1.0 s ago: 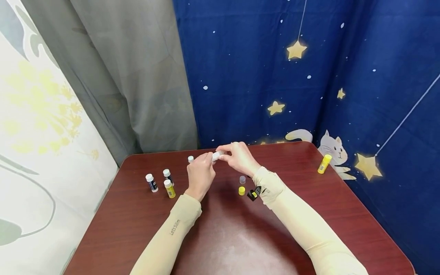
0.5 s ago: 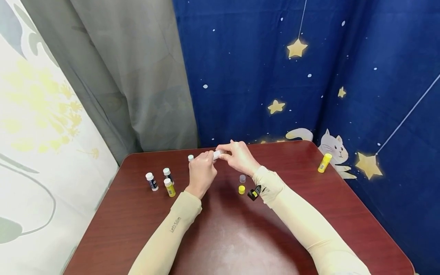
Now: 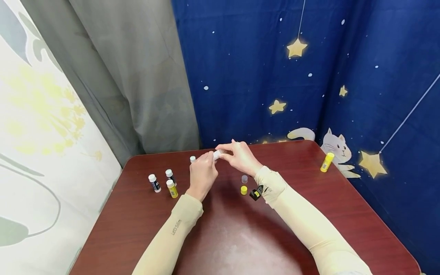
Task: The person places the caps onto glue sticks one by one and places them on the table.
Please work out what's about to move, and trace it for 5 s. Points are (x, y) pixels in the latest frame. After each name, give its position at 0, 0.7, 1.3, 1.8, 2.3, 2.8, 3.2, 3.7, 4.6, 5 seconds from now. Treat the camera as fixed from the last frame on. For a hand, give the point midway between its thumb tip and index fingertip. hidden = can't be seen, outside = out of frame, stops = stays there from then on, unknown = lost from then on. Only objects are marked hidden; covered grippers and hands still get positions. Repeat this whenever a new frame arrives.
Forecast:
white glue stick: (215, 157) (219, 154) (247, 146) (275, 139) (294, 143) (306, 151) (312, 156) (315, 159) (318, 162) (317, 162)
left hand: (210, 159) (210, 156) (212, 158) (214, 160) (216, 162) (221, 165) (220, 168) (212, 158) stops
right hand: (213, 153) (222, 146) (246, 137) (272, 132) (292, 137) (303, 145) (310, 150) (312, 154) (314, 155) (304, 143)

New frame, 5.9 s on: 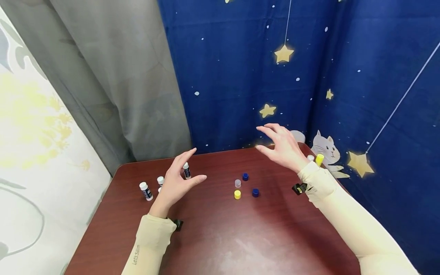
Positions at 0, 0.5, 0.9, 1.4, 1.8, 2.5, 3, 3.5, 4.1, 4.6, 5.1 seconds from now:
yellow glue stick: (159, 191) (159, 191) (159, 191) (159, 191) (159, 191) (167, 194) (168, 192) (168, 183) (184, 176) stops
left hand: (196, 163) (194, 165) (188, 167) (162, 177) (159, 188) (162, 194) (163, 192) (164, 182) (179, 177) (184, 179) (185, 179)
right hand: (254, 138) (233, 155) (230, 162) (231, 165) (231, 170) (230, 175) (231, 176) (230, 177) (232, 182) (231, 191) (232, 196)

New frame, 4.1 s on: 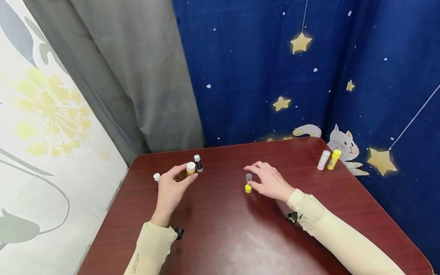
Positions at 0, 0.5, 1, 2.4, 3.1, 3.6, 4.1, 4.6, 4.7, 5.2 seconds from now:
yellow glue stick: (190, 170) (194, 171) (196, 171) (200, 157) (205, 159) (210, 160) (214, 160) stops
yellow cap: (247, 189) (247, 189) (247, 188) (240, 153) (237, 149) (232, 151) (227, 153) (223, 156) stops
left hand: (190, 170) (195, 172) (196, 172) (200, 156) (206, 158) (210, 159) (213, 160) stops
right hand: (242, 176) (242, 185) (242, 190) (235, 154) (232, 149) (226, 150) (222, 152) (219, 156) stops

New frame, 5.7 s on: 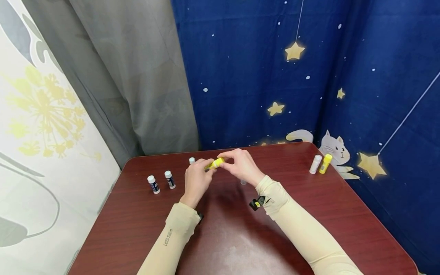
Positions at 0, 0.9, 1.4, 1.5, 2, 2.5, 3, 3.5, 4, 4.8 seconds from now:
yellow glue stick: (212, 166) (213, 166) (211, 168) (211, 168) (213, 167) (220, 160) (239, 155) (261, 151) (279, 150) (298, 152)
yellow cap: (219, 162) (218, 163) (217, 164) (217, 164) (220, 161) (228, 154) (247, 148) (267, 145) (284, 144) (303, 146)
right hand: (214, 161) (214, 165) (212, 165) (212, 165) (214, 163) (221, 156) (240, 150) (262, 147) (278, 145) (298, 146)

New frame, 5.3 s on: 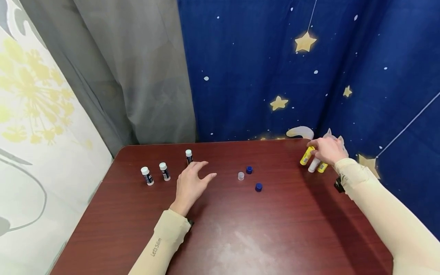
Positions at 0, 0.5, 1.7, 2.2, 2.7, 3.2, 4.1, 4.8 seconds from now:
left hand: (208, 168) (209, 169) (209, 170) (206, 169) (203, 165) (201, 162) (198, 157) (192, 158)
right hand: (306, 149) (303, 155) (303, 157) (298, 146) (282, 135) (264, 139) (238, 159) (238, 160)

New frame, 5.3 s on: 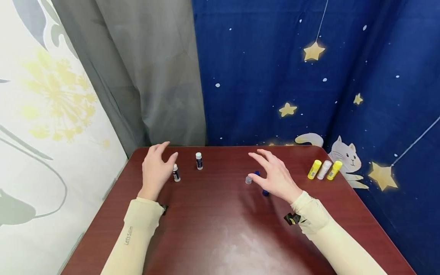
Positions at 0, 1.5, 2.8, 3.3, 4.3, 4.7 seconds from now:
dark blue glue stick: hidden (159, 176) (156, 169) (156, 161) (181, 146) (199, 152)
left hand: (169, 148) (157, 174) (154, 168) (154, 158) (180, 143) (199, 150)
right hand: (246, 165) (243, 177) (246, 180) (247, 180) stops

